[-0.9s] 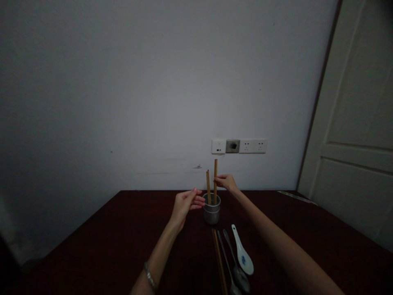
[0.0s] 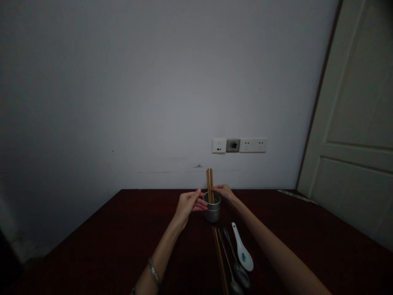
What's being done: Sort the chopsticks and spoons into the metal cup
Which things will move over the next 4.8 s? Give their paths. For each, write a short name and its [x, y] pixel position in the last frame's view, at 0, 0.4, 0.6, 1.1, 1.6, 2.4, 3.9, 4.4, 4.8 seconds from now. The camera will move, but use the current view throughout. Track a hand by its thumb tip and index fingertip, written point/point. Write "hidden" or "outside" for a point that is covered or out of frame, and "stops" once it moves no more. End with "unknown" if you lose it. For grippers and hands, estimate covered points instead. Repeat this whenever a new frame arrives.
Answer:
pair of wooden chopsticks: [220, 259] [220, 259] [220, 259] [220, 259] [222, 270] [217, 235] [226, 242] stops
left hand: [201, 189]/[205, 196] [205, 194]/[208, 200] [212, 208]/[211, 215] [221, 244]/[216, 245] [223, 244]/[219, 238] [219, 206]/[214, 207] [232, 217]/[227, 215] [232, 217]/[227, 217] [234, 220]/[227, 218]
right hand: [211, 189]/[211, 191] [211, 191]/[210, 192] [221, 192]/[220, 192] [245, 225]/[243, 223] [255, 244]/[249, 241] [227, 232]/[222, 216] [233, 246]/[228, 242] [233, 246]/[227, 243] [234, 245]/[228, 246]

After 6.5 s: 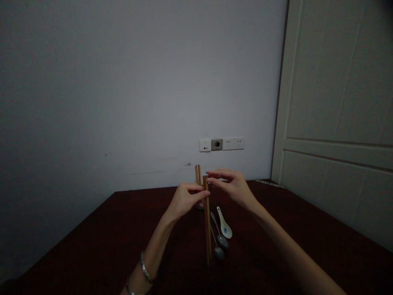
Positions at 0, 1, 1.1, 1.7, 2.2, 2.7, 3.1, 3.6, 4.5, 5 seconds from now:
pair of wooden chopsticks: hidden hidden [204, 197] [200, 156] [201, 163] [201, 173] stops
left hand: [209, 193]/[210, 197] [206, 191]/[205, 199] [206, 191]/[205, 198] [196, 175]/[196, 171] [190, 175]/[192, 177] [191, 176]/[193, 179] [192, 178]/[194, 181] [197, 186]/[197, 189] [212, 235]/[212, 235] [209, 232]/[210, 233]
right hand: [210, 181]/[206, 175] [206, 209]/[200, 206] [203, 210]/[199, 209] [204, 177]/[203, 178] [203, 165]/[204, 166] [203, 178]/[203, 179] [202, 180]/[202, 182] [208, 182]/[208, 183] [237, 215]/[236, 217] [239, 214]/[237, 215]

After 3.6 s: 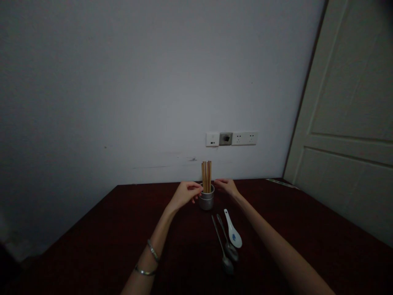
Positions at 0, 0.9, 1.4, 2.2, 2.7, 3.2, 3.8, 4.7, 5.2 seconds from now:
long thin metal spoon: [222, 247] [221, 245] [218, 240] [211, 206] [211, 206] [205, 194] [203, 172] [201, 181] [201, 181]
left hand: [203, 189]/[204, 191] [219, 243]/[219, 242] [216, 241]/[217, 241] [214, 205]/[215, 203] [213, 204]/[215, 203] [206, 194]/[206, 191] [184, 185]/[186, 187] [184, 196]/[187, 198] [185, 195]/[187, 198]
right hand: [215, 181]/[214, 182] [249, 223]/[246, 224] [251, 223]/[248, 222] [231, 205]/[226, 204] [212, 196]/[211, 197] [204, 186]/[203, 188] [203, 163]/[202, 166] [202, 179]/[202, 179] [201, 181]/[202, 180]

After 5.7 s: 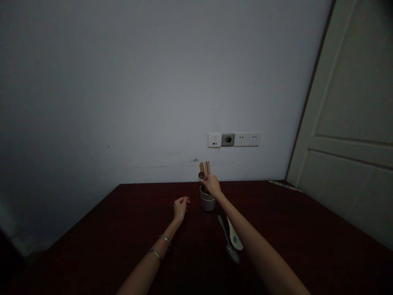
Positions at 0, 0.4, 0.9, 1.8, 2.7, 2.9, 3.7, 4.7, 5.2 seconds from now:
metal tablespoon: [228, 243] [228, 243] [228, 243] [229, 240] [222, 216] [217, 208] [215, 210] [207, 181] [206, 186]
left hand: [187, 196]/[190, 199] [188, 196]/[189, 199] [194, 206]/[195, 208] [228, 241]/[229, 239] [221, 216]/[220, 216] [219, 209]/[217, 209] [218, 210]/[215, 210] [200, 204]/[203, 212] [201, 205]/[203, 214]
right hand: [202, 181]/[203, 182] [203, 181]/[204, 182] [231, 194]/[232, 197] [251, 218]/[248, 218] [248, 215]/[245, 215] [243, 208]/[240, 209] [217, 190]/[216, 192] [208, 169]/[208, 172] [206, 176]/[206, 178]

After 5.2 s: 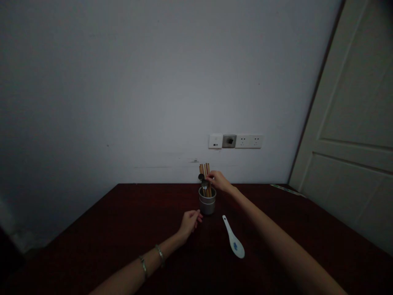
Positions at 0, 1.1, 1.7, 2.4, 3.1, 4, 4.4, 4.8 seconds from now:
white ceramic soup spoon: [234, 240] [234, 240] [234, 240] [214, 199] [212, 201] [212, 179] [209, 190] [210, 193]
left hand: [200, 209]/[202, 218] [230, 229]/[237, 227] [227, 230]/[227, 232] [219, 206]/[217, 205] [216, 207]/[211, 207] [185, 196]/[188, 201] [186, 198]/[188, 203] [187, 200]/[188, 204]
right hand: [206, 179]/[206, 180] [245, 206]/[242, 204] [258, 224]/[253, 222] [241, 202]/[237, 200] [217, 189]/[215, 187] [216, 169]/[214, 170] [211, 183]/[210, 184] [211, 188]/[211, 189]

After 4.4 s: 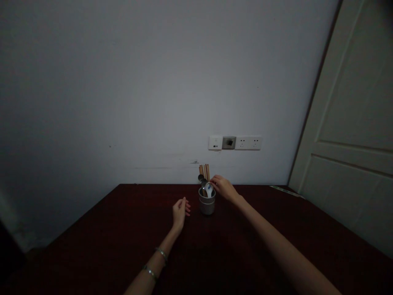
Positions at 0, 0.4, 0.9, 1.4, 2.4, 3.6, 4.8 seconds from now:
metal cup: [207, 202] [207, 202] [207, 202] [207, 202] [213, 203] [162, 205] [121, 215]
long thin metal spoon: [201, 180] [201, 180] [201, 180] [201, 180] [201, 180] [159, 180] [128, 190]
metal tablespoon: [204, 185] [204, 185] [204, 185] [204, 185] [205, 185] [163, 185] [132, 196]
white ceramic soup spoon: [209, 190] [210, 193] [210, 193] [210, 193] [210, 192] [168, 192] [138, 202]
left hand: [186, 198]/[188, 203] [188, 200]/[189, 204] [189, 202]/[190, 206] [190, 203]/[192, 212] [212, 201]/[202, 188] [170, 200]/[165, 190] [140, 212]/[136, 200]
right hand: [211, 183]/[210, 184] [211, 188]/[211, 190] [214, 189]/[212, 188] [227, 214]/[225, 208] [227, 216]/[224, 212] [167, 212]/[172, 191] [134, 224]/[141, 203]

